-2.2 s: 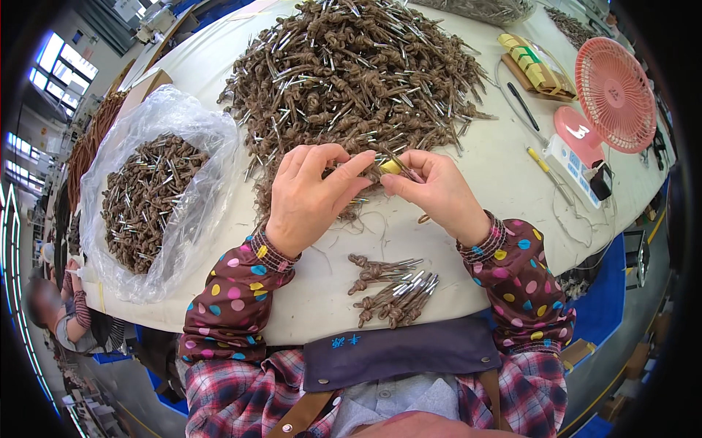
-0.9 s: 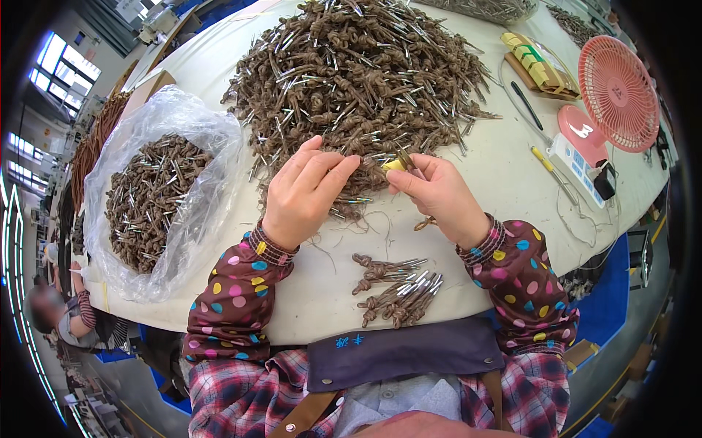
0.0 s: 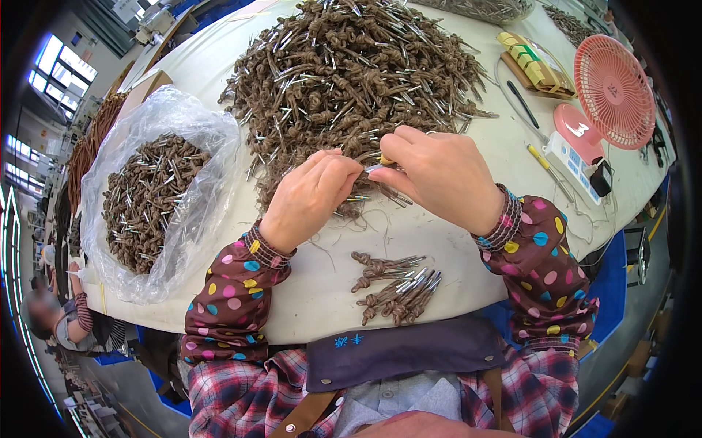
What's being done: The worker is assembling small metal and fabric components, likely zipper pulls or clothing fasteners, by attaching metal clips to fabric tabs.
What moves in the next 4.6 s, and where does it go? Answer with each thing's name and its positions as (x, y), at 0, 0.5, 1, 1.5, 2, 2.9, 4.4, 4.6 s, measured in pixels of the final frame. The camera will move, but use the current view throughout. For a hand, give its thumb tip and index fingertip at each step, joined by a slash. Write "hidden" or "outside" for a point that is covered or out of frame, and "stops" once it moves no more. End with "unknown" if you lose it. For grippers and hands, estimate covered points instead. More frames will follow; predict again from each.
metal thread snips: (386, 168) (406, 156) (392, 177) (393, 178) (404, 178) (394, 191) (414, 167) (414, 168)
knotted brown cord with metal tips: (378, 184) (374, 169) (362, 175) (367, 186) (373, 207) (361, 175) (390, 180) (390, 183)
left hand: (353, 175)/(353, 168) (342, 166)/(341, 158) (354, 182)/(360, 157) (353, 184)/(359, 171) (367, 197)/(371, 202) (358, 180)/(360, 181) (320, 150)/(320, 141) (339, 173)/(346, 134)
right hand: (380, 176)/(398, 157) (384, 172)/(398, 148) (390, 183)/(399, 170) (388, 184)/(396, 170) (385, 194)/(385, 174) (379, 196)/(402, 188) (390, 168)/(397, 170) (391, 173)/(397, 175)

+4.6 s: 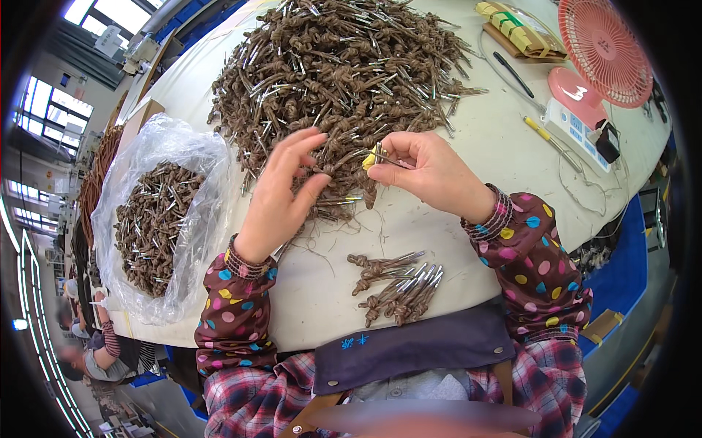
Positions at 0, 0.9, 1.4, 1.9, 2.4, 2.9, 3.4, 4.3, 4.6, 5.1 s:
metal thread snips: (395, 162) (397, 154) (408, 143) (382, 191) (405, 161) (401, 145) (394, 164) (403, 148) (419, 122) (397, 166)
knotted brown cord with metal tips: (372, 182) (367, 195) (359, 180) (352, 173) (360, 173) (378, 195) (373, 205) (379, 187) (383, 165) (367, 174)
left hand: (321, 179)/(320, 139) (353, 200)/(353, 193) (341, 190)/(343, 189) (345, 186)/(342, 180) (344, 182)/(344, 179) (324, 171)/(323, 167) (338, 178)/(338, 170) (302, 157)/(303, 151) (335, 188)/(330, 137) (353, 188)/(355, 169)
right hand: (370, 172)/(379, 171) (374, 173)/(367, 172) (381, 159)/(380, 140) (364, 200)/(388, 185) (366, 178)/(379, 164) (379, 161)/(377, 170) (371, 178)/(365, 179) (379, 162)/(378, 167) (393, 135)/(396, 148) (385, 171)/(389, 154)

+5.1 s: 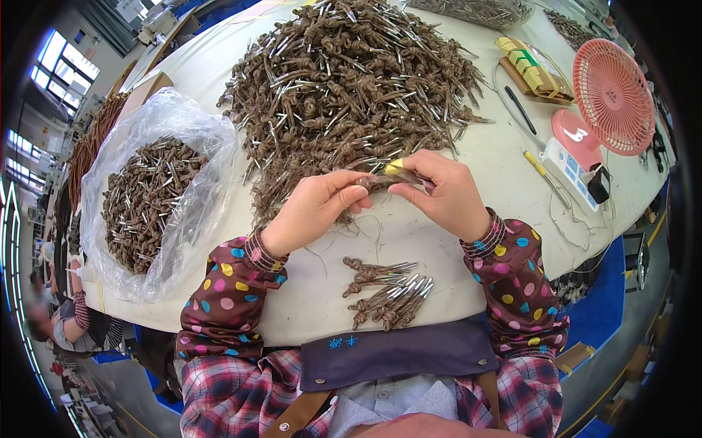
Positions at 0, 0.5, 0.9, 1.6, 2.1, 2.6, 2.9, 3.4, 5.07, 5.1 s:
metal thread snips: (408, 177) (409, 275) (413, 179) (407, 165) (394, 189) (412, 167) (405, 173) (401, 177) (390, 181) (390, 181)
knotted brown cord with metal tips: (377, 181) (384, 283) hidden hidden hidden hidden hidden hidden hidden hidden
knotted brown cord with metal tips: hidden (335, 205) (354, 178) (381, 184) (378, 192) (389, 171) (379, 171) (375, 172) (363, 185) (363, 184)
left hand: (362, 191)/(366, 174) (331, 208)/(336, 197) (324, 177)/(324, 170) (324, 155)/(324, 144) (365, 187)/(363, 181) (282, 145)/(278, 127) (361, 185)/(358, 152) (349, 170)/(356, 159) (349, 177)/(346, 173) (349, 177)/(346, 173)
right hand: (396, 180)/(402, 165) (396, 281)/(403, 266) (389, 189)/(395, 180) (374, 182)/(378, 139) (366, 210)/(378, 143) (390, 177)/(399, 142) (386, 180)/(394, 147) (385, 183)/(394, 149) (381, 186)/(400, 175) (380, 186)/(400, 178)

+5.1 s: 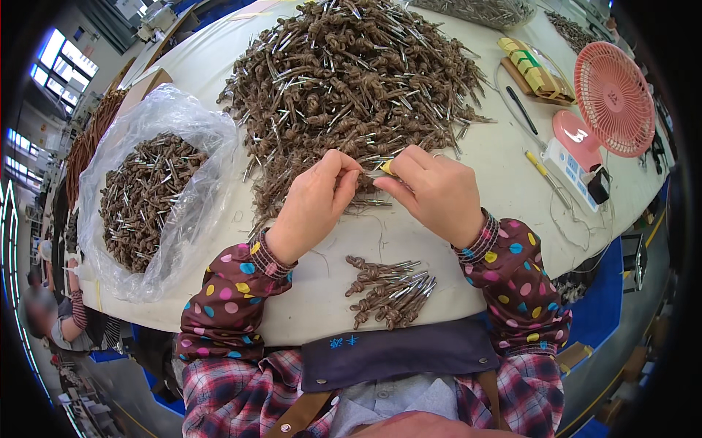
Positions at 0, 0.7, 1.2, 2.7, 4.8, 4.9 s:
metal thread snips: (393, 177) (382, 174) (394, 177) (415, 166) (387, 213) (386, 215)
knotted brown cord with metal tips: (365, 181) (366, 181) (363, 173) (389, 162) (358, 205) (358, 205)
left hand: (351, 173)/(348, 169) (354, 173)/(352, 167) (347, 160)/(352, 161) (320, 160)/(316, 147) (352, 176)/(347, 174) (353, 177)/(348, 176)
right hand: (382, 182)/(402, 174) (384, 183)/(403, 178) (380, 183)/(391, 158) (401, 166)/(411, 157) (375, 225)/(379, 212) (375, 226)/(379, 212)

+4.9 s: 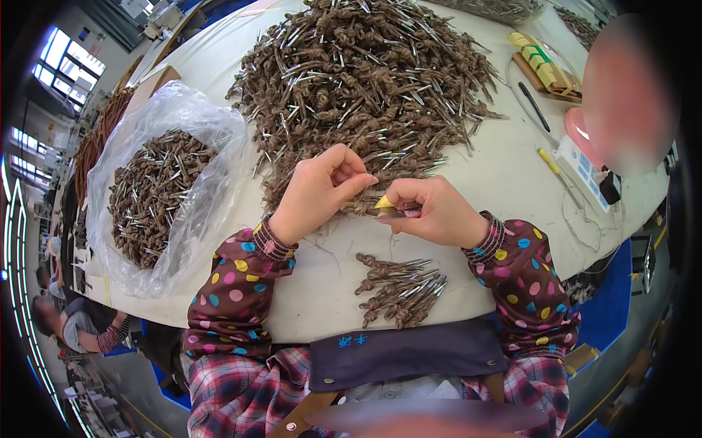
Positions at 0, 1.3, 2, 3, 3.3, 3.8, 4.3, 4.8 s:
metal thread snips: (396, 212) (399, 183) (404, 185) hidden hidden hidden (412, 173) (409, 173)
knotted brown cord with metal tips: (367, 203) (382, 208) (381, 208) (381, 203) (380, 196) (382, 204) (381, 173) (384, 172)
left hand: (362, 174)/(358, 173) (369, 168)/(367, 175) (371, 175)/(367, 179) (370, 178)/(363, 180) (374, 178)/(366, 177) (373, 174)/(362, 174) (314, 128)/(309, 124) (366, 177)/(369, 162)
right hand: (385, 224)/(389, 209) (379, 195)/(398, 186) (382, 186)/(397, 190) (385, 178)/(399, 196) (382, 183)/(396, 202) (391, 180)/(400, 195) (390, 177)/(403, 177) (390, 178)/(401, 175)

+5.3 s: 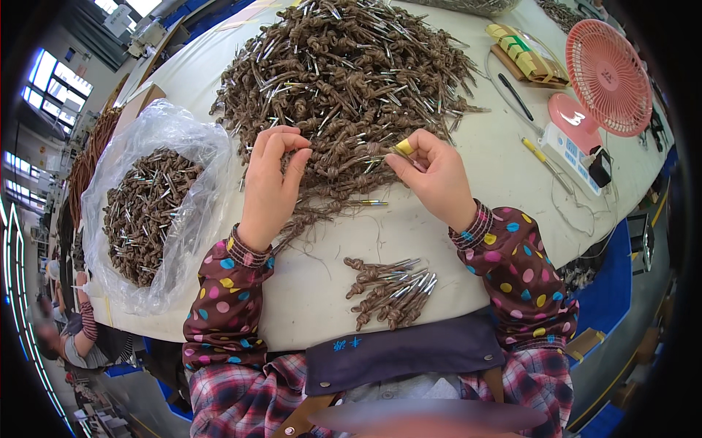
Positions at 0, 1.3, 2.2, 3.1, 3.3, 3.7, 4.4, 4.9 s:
metal thread snips: (411, 161) (385, 172) (373, 180) (371, 179) (373, 178) (371, 179) (402, 166) (396, 179)
knotted brown cord with metal tips: (381, 166) (359, 177) (367, 196) (368, 197) (368, 197) (368, 198) (368, 177) (368, 181)
left hand: (313, 153)/(311, 147) (333, 168)/(333, 160) (348, 185)/(351, 173) (349, 186)/(352, 175) (350, 185)/(352, 175) (348, 183)/(352, 175) (328, 166)/(331, 151) (352, 190)/(359, 173)
right hand: (387, 159)/(400, 160) (370, 180)/(375, 184) (373, 186)/(390, 175) (371, 185)/(391, 173) (373, 186)/(392, 172) (370, 185)/(389, 172) (380, 176)/(381, 176) (377, 183)/(387, 184)

